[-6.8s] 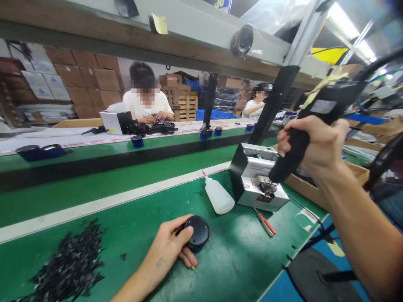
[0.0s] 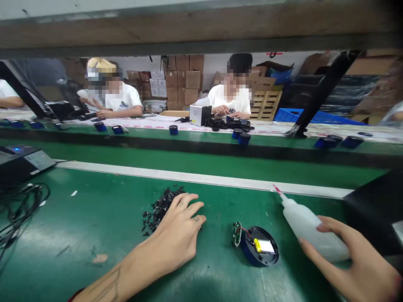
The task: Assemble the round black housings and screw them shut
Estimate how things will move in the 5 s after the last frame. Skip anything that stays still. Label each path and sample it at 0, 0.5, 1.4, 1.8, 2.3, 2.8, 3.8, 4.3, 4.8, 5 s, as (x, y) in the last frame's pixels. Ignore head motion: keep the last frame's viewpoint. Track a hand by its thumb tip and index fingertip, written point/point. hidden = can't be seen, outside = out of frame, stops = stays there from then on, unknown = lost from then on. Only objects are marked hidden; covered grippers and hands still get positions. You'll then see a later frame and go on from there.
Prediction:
white glue bottle with red tip: (311, 229) (326, 226) stops
round black housing with battery: (260, 247) (260, 247) (260, 247) (275, 253) (263, 244) (265, 242) (261, 241) (261, 241) (269, 239) (274, 239)
green circuit board with white back: (237, 234) (238, 226) (269, 225) (267, 230) (260, 231) (261, 226) (261, 242) (259, 241) (275, 232) (281, 225)
small black plastic piece: hidden hidden (236, 224) (249, 222) (247, 232) (232, 217) (243, 243) (243, 230) hidden hidden
left hand: (196, 223)/(209, 222) (204, 225)/(205, 231) (242, 224)/(236, 230) (260, 217)/(250, 224) (250, 229)/(247, 234) (240, 218)/(236, 224) (238, 238)/(241, 250) (237, 226)/(241, 237) (256, 217)/(263, 228) (254, 217)/(259, 211)
right hand: (307, 239)/(318, 229) (239, 219)/(246, 228) (277, 220)/(275, 224) (271, 219)/(271, 231) (282, 235)/(269, 238) (271, 232)/(266, 233) (266, 237)/(263, 243) (264, 251)/(255, 231) (278, 237)/(269, 225) (278, 232)/(270, 217)

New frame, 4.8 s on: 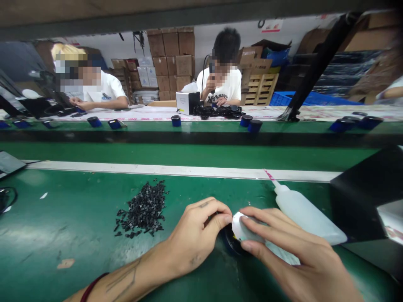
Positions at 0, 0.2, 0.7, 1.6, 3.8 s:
round black housing with battery: (238, 237) (245, 236) (247, 236) (234, 258) (240, 251)
green circuit board with white back: (246, 228) (255, 220) (261, 224) (250, 259) (240, 250)
left hand: (229, 212)/(236, 223) (228, 211)/(235, 205) (252, 226)/(253, 220) (240, 248)/(236, 230) (234, 235)/(237, 227)
right hand: (249, 234)/(240, 221) (251, 228)/(245, 211) (260, 228)/(251, 215) (259, 274)/(246, 269) (248, 250)/(240, 256)

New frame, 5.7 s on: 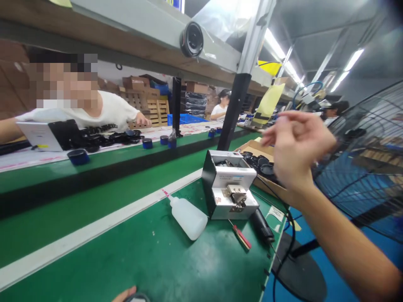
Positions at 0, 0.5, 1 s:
round black lid: hidden (258, 162) outside
right hand: (268, 132)/(240, 150) (252, 159)/(255, 159) (207, 300)/(197, 301)

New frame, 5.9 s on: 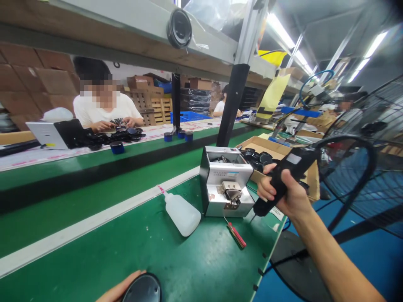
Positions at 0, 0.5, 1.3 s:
black electric screwdriver: (282, 180) (274, 139) hidden
right hand: (283, 170)/(266, 170) (325, 104)/(254, 146) unknown

